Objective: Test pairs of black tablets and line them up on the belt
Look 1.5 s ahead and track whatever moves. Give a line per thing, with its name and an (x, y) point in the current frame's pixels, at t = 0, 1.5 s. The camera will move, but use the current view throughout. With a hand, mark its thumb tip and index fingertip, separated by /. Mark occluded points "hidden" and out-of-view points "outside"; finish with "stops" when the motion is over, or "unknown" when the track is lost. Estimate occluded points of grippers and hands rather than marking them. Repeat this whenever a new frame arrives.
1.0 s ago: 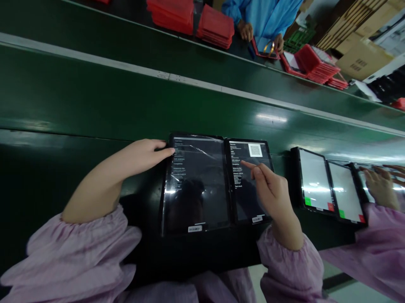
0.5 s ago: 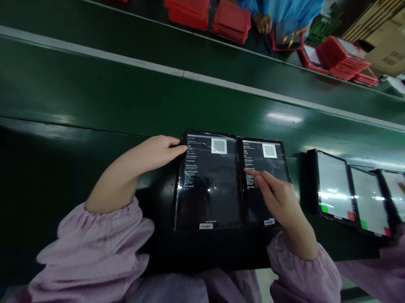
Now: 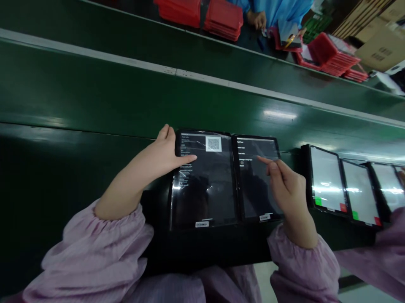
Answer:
left hand: (192, 151)/(174, 132) (190, 154)/(191, 151)

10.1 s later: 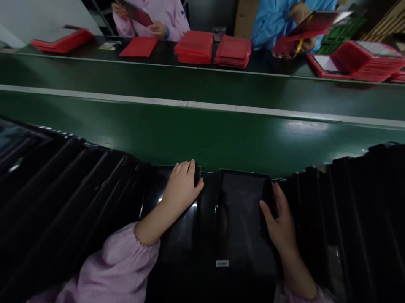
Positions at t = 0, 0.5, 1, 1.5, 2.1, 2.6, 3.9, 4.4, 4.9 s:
black tablet with fox wallpaper: (172, 215) (180, 211) (178, 216) (179, 212) (185, 203) stops
black tablet with mountain wallpaper: (246, 221) (244, 225) (242, 222) (241, 215) (244, 208) stops
left hand: (199, 176)/(195, 160) (206, 175)/(198, 164) (189, 170)/(185, 158) (141, 207)/(148, 193) (173, 192)/(161, 171) (152, 209)/(151, 196) (158, 209)/(150, 187) (176, 206)/(153, 179) (174, 222)/(151, 188)
right hand: (261, 198)/(271, 182) (264, 198)/(275, 184) (266, 201)/(281, 182) (272, 225)/(277, 203) (265, 234)/(259, 232) (266, 234)/(258, 233) (266, 269)/(263, 287) (265, 268)/(262, 285) (261, 264)/(259, 281)

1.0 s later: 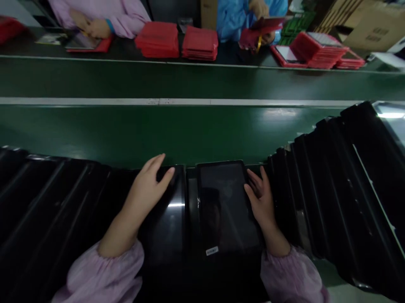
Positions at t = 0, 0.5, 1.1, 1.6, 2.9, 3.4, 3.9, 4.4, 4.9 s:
black tablet with fox wallpaper: (162, 215) (163, 211) (169, 201) stops
black tablet with mountain wallpaper: (228, 208) (227, 202) (227, 194) stops
left hand: (168, 168)/(163, 157) (119, 214)/(127, 199) (154, 193)/(138, 173) (132, 214)/(130, 201) (139, 212)/(128, 192) (159, 206)/(131, 184) (159, 222)/(129, 193) (160, 219)/(127, 192) (159, 211)/(137, 188)
right hand: (245, 184)/(257, 165) (252, 204)/(256, 184) (245, 213)/(240, 212) (246, 213)/(239, 214) (247, 243)/(245, 258) (246, 241)/(245, 256) (243, 239)/(242, 254) (243, 238)/(242, 253) (225, 249)/(227, 262)

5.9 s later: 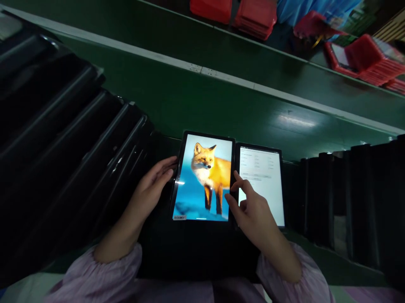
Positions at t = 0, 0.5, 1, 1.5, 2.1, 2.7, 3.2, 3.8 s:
black tablet with fox wallpaper: (204, 177) (194, 178) (188, 178) stops
left hand: (176, 165)/(175, 158) (165, 161)/(164, 154) (166, 161)/(166, 153) (165, 162)/(166, 153) (164, 163)/(164, 153) (162, 162)/(163, 153) (162, 161)/(163, 153) (160, 159)/(163, 152)
right hand: (224, 193)/(226, 189) (223, 183)/(235, 185) (197, 212)/(195, 202) (192, 232)/(196, 228) (197, 218)/(204, 221) (191, 243)/(196, 238) (195, 224)/(200, 222) (182, 239)/(189, 233)

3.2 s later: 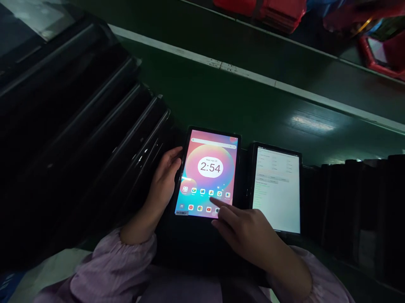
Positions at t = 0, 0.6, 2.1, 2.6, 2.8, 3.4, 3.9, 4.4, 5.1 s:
left hand: (181, 157)/(182, 148) (179, 155)/(181, 148) (179, 152)/(181, 148) (180, 151)/(182, 148) (182, 151)/(182, 148) (187, 156)/(183, 148) (197, 165)/(185, 145) (206, 175)/(185, 142) (186, 161)/(180, 143)
right hand: (210, 221)/(214, 220) (198, 235)/(203, 230) (212, 210)/(214, 214) (219, 197)/(217, 200) (228, 194)/(222, 196) (229, 195)/(221, 191) (233, 206)/(227, 206) (236, 210)/(226, 210) (227, 208)/(219, 209)

